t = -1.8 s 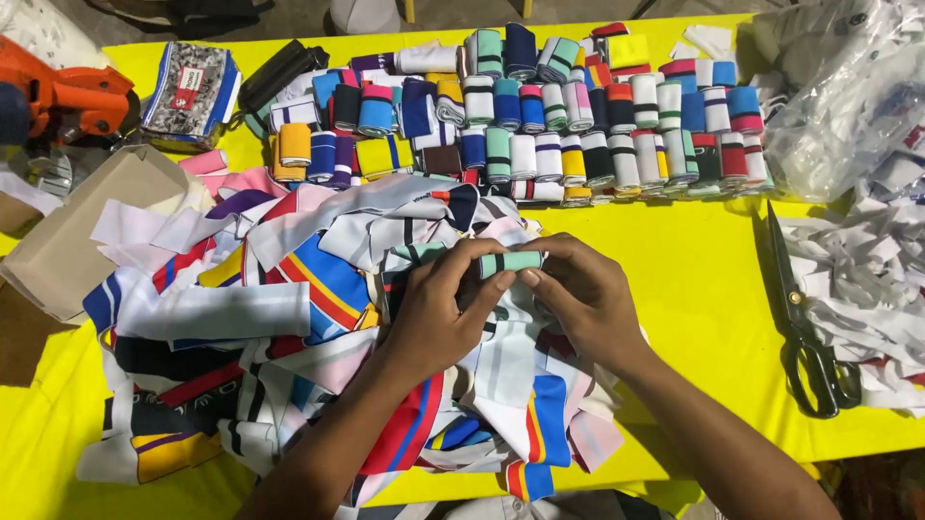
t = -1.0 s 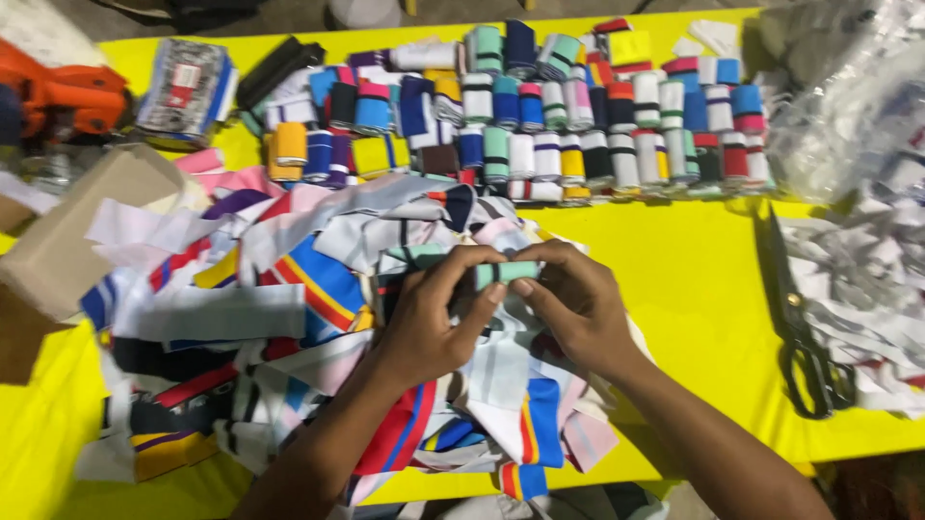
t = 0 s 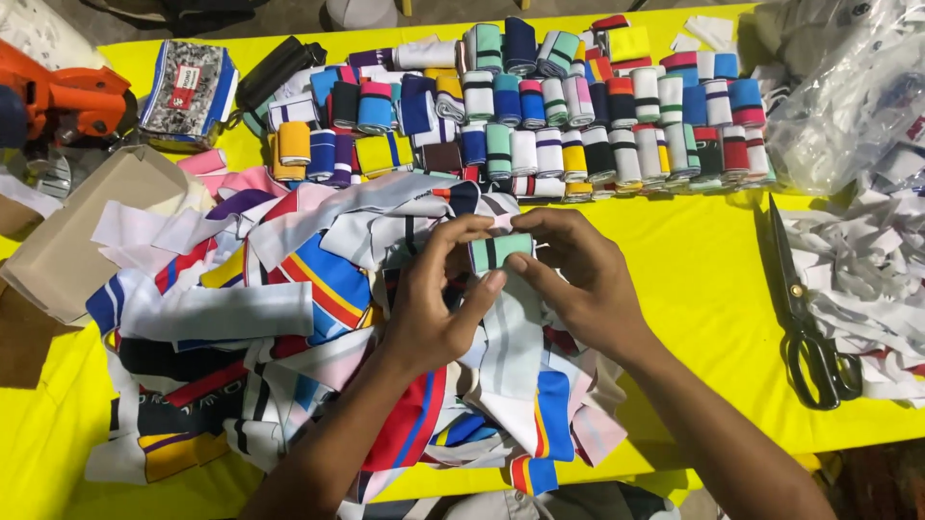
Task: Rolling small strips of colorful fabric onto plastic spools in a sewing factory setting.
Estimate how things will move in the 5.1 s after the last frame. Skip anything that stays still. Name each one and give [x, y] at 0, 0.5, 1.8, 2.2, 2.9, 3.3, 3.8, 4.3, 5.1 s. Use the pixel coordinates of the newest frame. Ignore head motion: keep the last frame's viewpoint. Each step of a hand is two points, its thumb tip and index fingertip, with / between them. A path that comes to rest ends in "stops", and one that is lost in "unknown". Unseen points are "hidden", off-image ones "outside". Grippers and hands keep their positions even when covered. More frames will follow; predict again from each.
mint green fabric strip with black stripe: [502, 253] [508, 251] [513, 256] [515, 258] [520, 262] [516, 259] [516, 260] [525, 267] [515, 262]
left hand: [496, 277]/[489, 223] [500, 259]/[499, 239] [507, 266]/[507, 244] [506, 267]/[512, 247] [497, 269]/[514, 247] [502, 272]/[504, 249] [501, 271]/[507, 251] [506, 279]/[523, 249] [496, 271]/[502, 251]
right hand: [519, 266]/[515, 220] [531, 268]/[523, 235] [528, 272]/[521, 230] [533, 275]/[521, 245] [539, 269]/[534, 240] [532, 274]/[531, 232] [531, 276]/[524, 238] [542, 272]/[539, 244] [532, 283]/[528, 243]

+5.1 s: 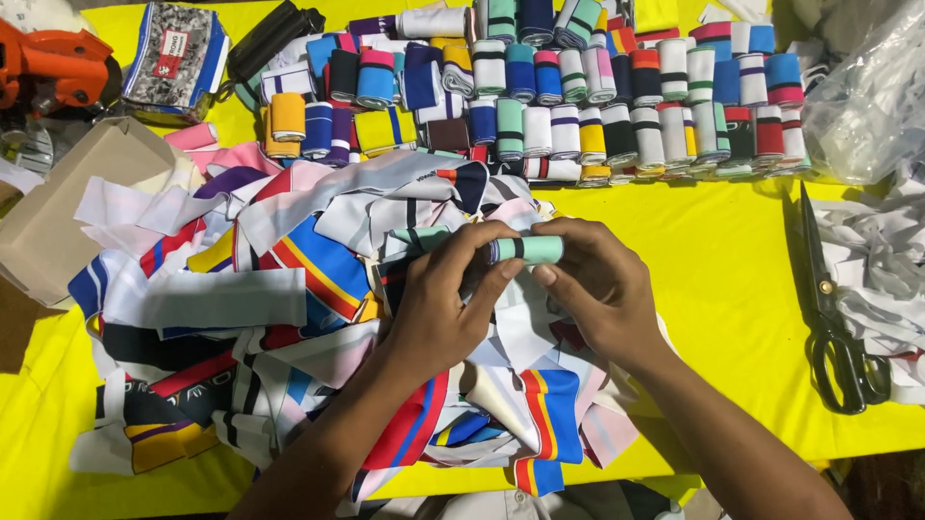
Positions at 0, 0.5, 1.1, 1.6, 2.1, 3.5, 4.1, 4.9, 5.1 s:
left hand: [507, 260]/[514, 238] [512, 266]/[515, 231] [517, 266]/[512, 239] [515, 268]/[509, 229] [516, 272]/[508, 225] [512, 268]/[515, 239] [504, 262]/[510, 232] [517, 266]/[515, 238] [524, 275]/[511, 222]
right hand: [544, 273]/[541, 229] [551, 271]/[547, 234] [543, 265]/[541, 217] [544, 269]/[538, 225] [543, 272]/[540, 232] [538, 271]/[528, 228] [540, 279]/[534, 236] [541, 264]/[540, 215] [556, 248]/[557, 206]

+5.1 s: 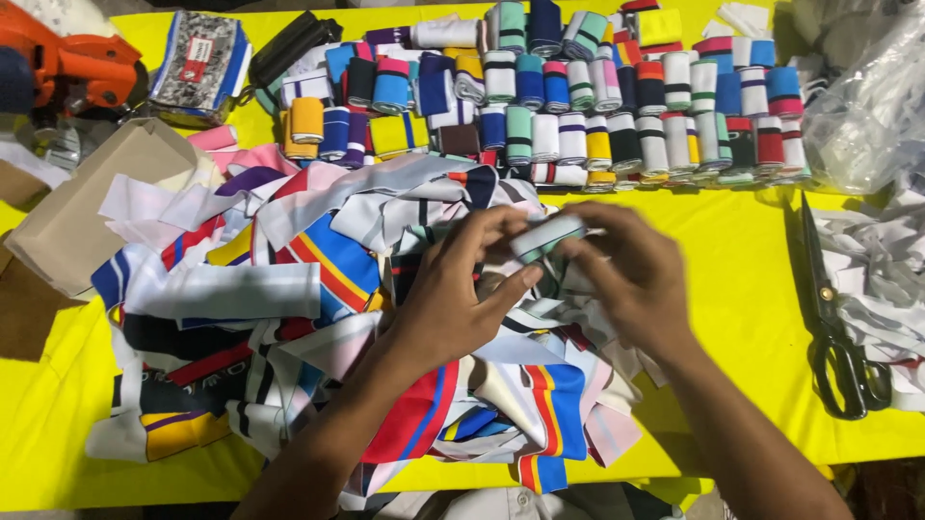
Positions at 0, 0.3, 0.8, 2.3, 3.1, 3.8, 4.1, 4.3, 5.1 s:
mint green fabric strip with black stripe: [548, 238] [524, 159] [462, 129] [461, 121] [470, 137] stops
blue, yellow and red striped fabric strip: [555, 412] [555, 412] [555, 412] [555, 412] [555, 412] [555, 412] [588, 374] [637, 297] [623, 230]
left hand: [535, 272]/[524, 221] [500, 221]/[489, 187] [478, 211]/[468, 167] [487, 206]/[479, 153] [497, 248]/[494, 223] [518, 286]/[527, 276] [552, 340]/[550, 307] [549, 321]/[547, 297] [654, 248]/[678, 180]
right hand: [565, 248]/[567, 208] [545, 151]/[534, 121] [471, 114]/[454, 103] [462, 75]/[450, 55] [563, 235]/[539, 232] [555, 418]/[548, 371] [601, 338]/[589, 327] [676, 268]/[656, 259] [628, 245]/[616, 247]

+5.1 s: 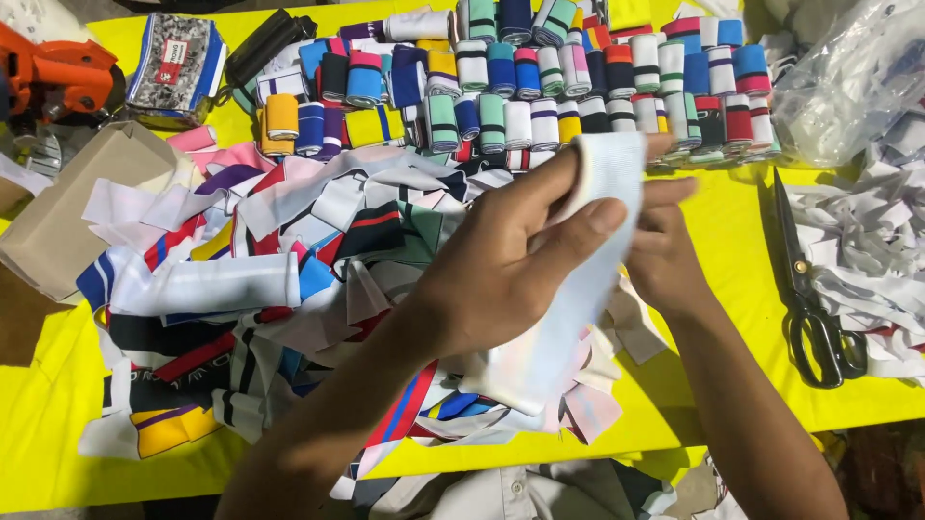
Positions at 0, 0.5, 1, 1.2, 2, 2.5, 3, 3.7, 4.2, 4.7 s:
blue, yellow and red striped fabric strip: [600, 209] [561, 221] [527, 206] [547, 241] [567, 235] [536, 229] [528, 225] [531, 237] [531, 227] [535, 229]
left hand: [607, 212]/[638, 151] [571, 217]/[572, 216] [518, 196]/[534, 212] [501, 251]/[506, 285] [567, 270]/[574, 236] [533, 231]/[533, 214] [521, 228]/[526, 216] [521, 231]/[530, 226] [511, 227]/[520, 220] [511, 230]/[521, 227]
right hand: [607, 225]/[595, 227] [554, 266]/[543, 240] [540, 280]/[532, 262] [624, 248]/[604, 231] [578, 230]/[562, 212] [566, 224]/[534, 204] [558, 226]/[544, 209] [543, 248]/[532, 219] [558, 235]/[549, 213] [553, 243]/[552, 222]

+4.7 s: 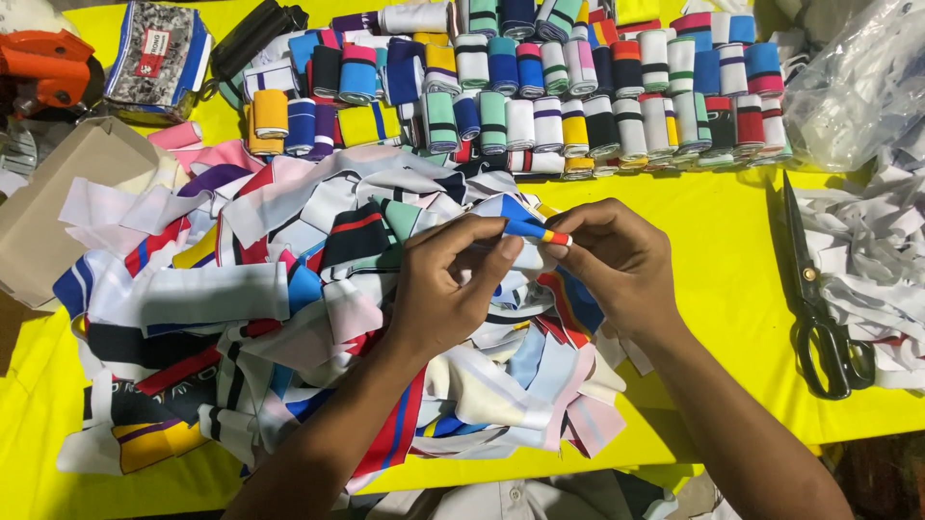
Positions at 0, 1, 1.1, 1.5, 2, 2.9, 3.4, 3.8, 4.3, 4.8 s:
left hand: [512, 239]/[522, 235] [510, 242]/[513, 215] [508, 240]/[509, 215] [522, 245]/[523, 227] [510, 234]/[532, 219] [518, 244]/[527, 223] [512, 241]/[518, 225] [510, 239]/[522, 223] [499, 253]/[527, 244] [514, 247]/[517, 212]
right hand: [554, 250]/[554, 228] [548, 259]/[546, 223] [544, 256]/[547, 203] [551, 247]/[546, 222] [555, 245]/[550, 221] [549, 253]/[551, 209] [553, 249]/[553, 222] [560, 244]/[558, 220] [569, 245]/[549, 234] [545, 249]/[541, 223]

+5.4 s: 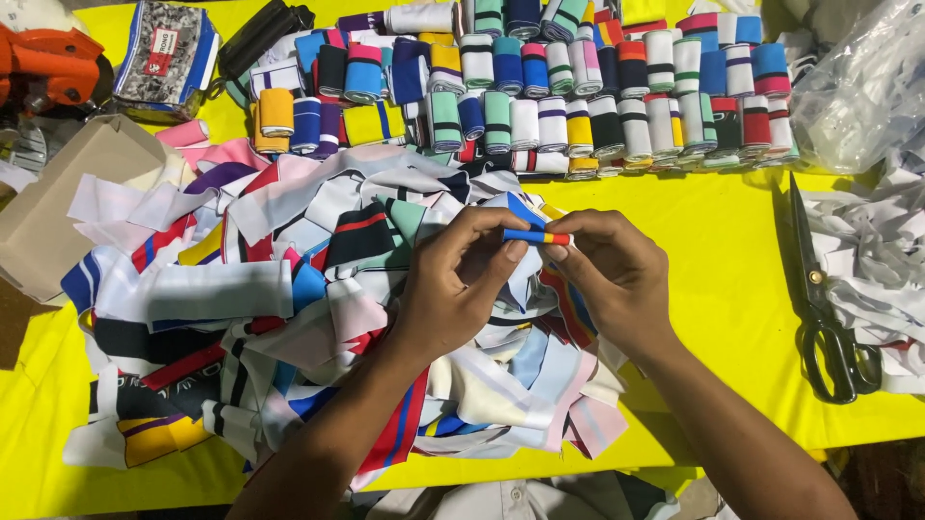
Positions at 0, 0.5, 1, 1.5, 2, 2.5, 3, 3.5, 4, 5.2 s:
blue, yellow and red striped fabric strip: [536, 237] [532, 248] [533, 236] [529, 235] [561, 223] [652, 170] [557, 236] [534, 245] [529, 247] [535, 254]
left hand: [516, 243]/[526, 228] [520, 254]/[528, 242] [525, 251]/[527, 230] [518, 246]/[524, 232] [546, 281]/[529, 223] [531, 278]/[547, 255] [533, 268]/[519, 212] [504, 251]/[518, 237] [520, 257]/[519, 225] [493, 241]/[525, 239]
right hand: [556, 251]/[552, 225] [565, 256]/[552, 237] [557, 246]/[551, 218] [550, 251]/[546, 223] [582, 234]/[585, 215] [670, 186]/[691, 182] [570, 241]/[570, 222] [557, 252]/[552, 231] [564, 260]/[548, 240] [555, 257]/[545, 242]

